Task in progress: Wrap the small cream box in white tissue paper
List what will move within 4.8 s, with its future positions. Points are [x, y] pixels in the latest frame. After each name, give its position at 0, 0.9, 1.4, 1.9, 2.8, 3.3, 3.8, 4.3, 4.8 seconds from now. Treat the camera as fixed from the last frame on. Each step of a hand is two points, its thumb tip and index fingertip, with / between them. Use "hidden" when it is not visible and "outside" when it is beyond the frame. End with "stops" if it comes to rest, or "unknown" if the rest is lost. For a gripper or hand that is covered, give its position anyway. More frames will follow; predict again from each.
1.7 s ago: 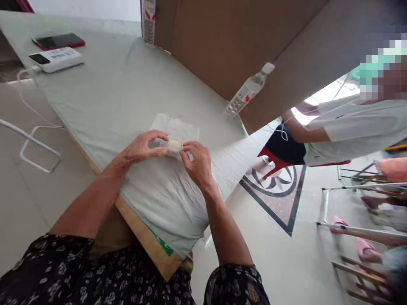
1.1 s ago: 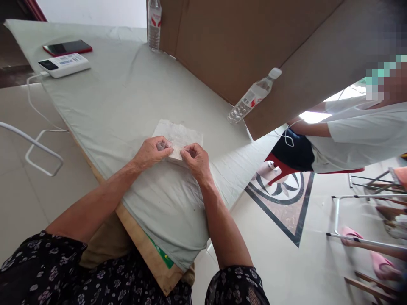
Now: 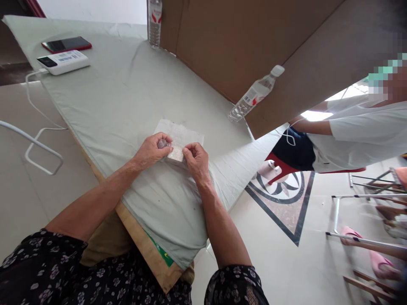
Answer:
white tissue paper: [180, 141] [178, 138] [175, 137] [176, 137] [189, 147] [187, 145] [187, 143] [184, 140] [182, 138]
left hand: [174, 148]/[171, 144] [155, 148]/[158, 139] [156, 149]/[150, 147] [158, 147]/[155, 145] [173, 152]/[174, 152] [174, 154]/[177, 155] [175, 155]/[179, 155] [176, 155]/[182, 154] [173, 157]/[180, 139]
right hand: [183, 148]/[185, 150] [170, 159]/[166, 156] [170, 156]/[166, 155] [169, 155]/[165, 151] [204, 161]/[203, 157] [186, 153]/[202, 144] [187, 154]/[199, 141] [183, 146]/[192, 136] [182, 156]/[180, 141]

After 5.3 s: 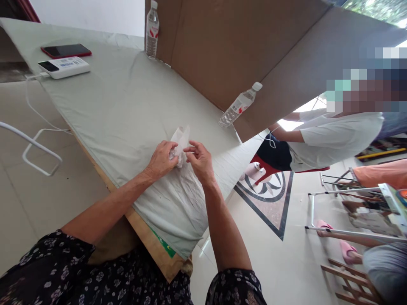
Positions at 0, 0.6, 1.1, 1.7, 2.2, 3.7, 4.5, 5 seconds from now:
white tissue paper: [181, 142] [181, 143] [181, 139] [179, 139] [182, 139] [179, 152] [172, 158] [174, 155]
left hand: [175, 156]/[178, 147] [175, 157]/[181, 152] [174, 157]/[183, 150] [175, 157]/[181, 154] [174, 157]/[178, 149] [179, 158]/[180, 144] [174, 147]/[172, 150] [177, 154]/[177, 146]
right hand: [186, 153]/[186, 141] [188, 145]/[187, 139] [176, 139]/[181, 142] [179, 141]/[182, 146] [180, 141]/[179, 140] [185, 161]/[191, 151] [171, 162]/[169, 154] [173, 157]/[185, 138]

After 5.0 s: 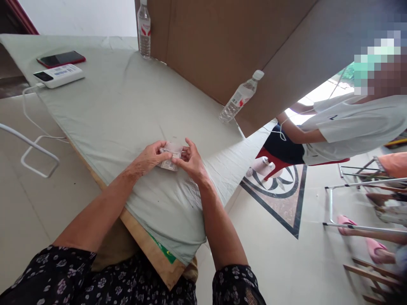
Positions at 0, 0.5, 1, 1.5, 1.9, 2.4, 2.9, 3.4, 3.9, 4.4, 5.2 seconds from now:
left hand: [174, 154]/[175, 145] [170, 155]/[170, 142] [169, 156]/[169, 140] [169, 154]/[167, 138] [166, 147]/[168, 138] [164, 148]/[167, 138] [164, 148]/[167, 138] [164, 150]/[168, 141] [163, 146]/[167, 141] [163, 148]/[165, 141] [165, 152]/[168, 143]
right hand: [170, 158]/[183, 137] [170, 156]/[178, 141] [216, 137]/[217, 132] [168, 141]/[169, 148] [171, 152]/[166, 152] [166, 162]/[162, 158] [166, 162]/[164, 156] [166, 164]/[164, 151] [166, 164]/[170, 148] [168, 163]/[174, 148] [166, 165]/[168, 155]

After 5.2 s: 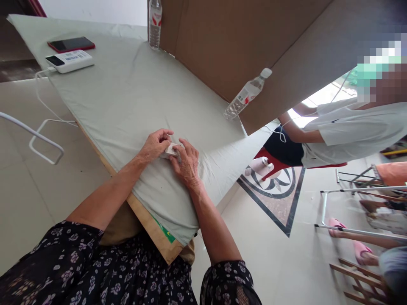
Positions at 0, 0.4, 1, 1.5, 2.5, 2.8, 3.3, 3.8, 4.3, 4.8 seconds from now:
white tissue paper: [171, 150] [172, 150] [175, 147] [174, 146] [174, 147] [177, 143] [181, 141] [181, 141] [186, 139] [182, 137]
left hand: [170, 143]/[173, 135] [164, 137]/[166, 130] [169, 140]/[170, 129] [170, 142]/[172, 131] [172, 144]/[173, 132] [176, 151]/[176, 129] [180, 146]/[178, 136] [174, 145]/[179, 133] [178, 143]/[169, 139] [154, 135]/[153, 131]
right hand: [170, 156]/[172, 147] [171, 157]/[179, 140] [173, 153]/[181, 137] [175, 151]/[174, 144] [177, 140]/[176, 146] [185, 124]/[181, 129] [194, 106]/[191, 110] [176, 137]/[183, 139] [198, 136]/[196, 140] [206, 137]/[208, 135]

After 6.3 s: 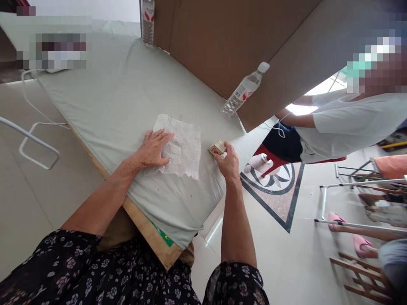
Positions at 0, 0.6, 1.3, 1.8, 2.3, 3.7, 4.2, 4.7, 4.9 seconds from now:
small cream box: [218, 149] [217, 149] [183, 147] [175, 149] [174, 150] [177, 153] hidden hidden hidden
white tissue paper: [179, 147] [177, 148] [176, 145] [176, 145] [176, 145] [178, 141] [176, 139] stops
left hand: [167, 158]/[174, 135] [168, 162]/[172, 137] [162, 159]/[171, 135] [162, 159]/[172, 136] [157, 177]/[165, 158] [175, 148]/[171, 148] [156, 148]/[159, 139] [154, 148]/[145, 145] [154, 149]/[147, 151]
right hand: [216, 151]/[223, 141] [185, 171]/[188, 154] [179, 154]/[182, 140] [172, 156]/[173, 140] [176, 174]/[171, 172] [186, 145]/[185, 143] [169, 157]/[166, 151] [167, 155]/[167, 151] [166, 155]/[166, 152]

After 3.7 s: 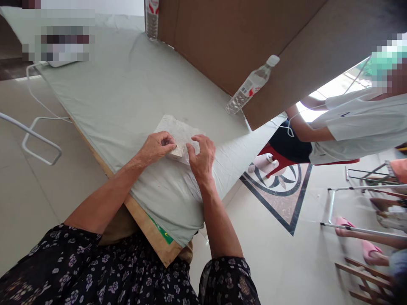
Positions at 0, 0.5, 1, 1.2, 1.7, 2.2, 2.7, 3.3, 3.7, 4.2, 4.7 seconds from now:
white tissue paper: [179, 138] [178, 136] [176, 135] [177, 136] [187, 139] [188, 144] [187, 140] [185, 138] [186, 138] [186, 137] [182, 135]
left hand: [176, 145]/[172, 145] [158, 145]/[160, 135] [155, 144]/[147, 141] [156, 146]/[149, 147] [171, 154]/[174, 152] [170, 153]/[175, 153] [172, 156]/[177, 156] [173, 156]/[177, 158] [178, 151]/[178, 158] [178, 154]/[181, 154] [175, 151]/[177, 142]
right hand: [188, 142]/[187, 140] [171, 155]/[168, 148] [168, 152]/[169, 148] [168, 152]/[168, 149] [179, 155]/[173, 151] [204, 159]/[207, 155] [189, 150]/[204, 140] [184, 144]/[196, 132] [188, 146]/[199, 137] [183, 146]/[192, 136] [183, 160]/[181, 140]

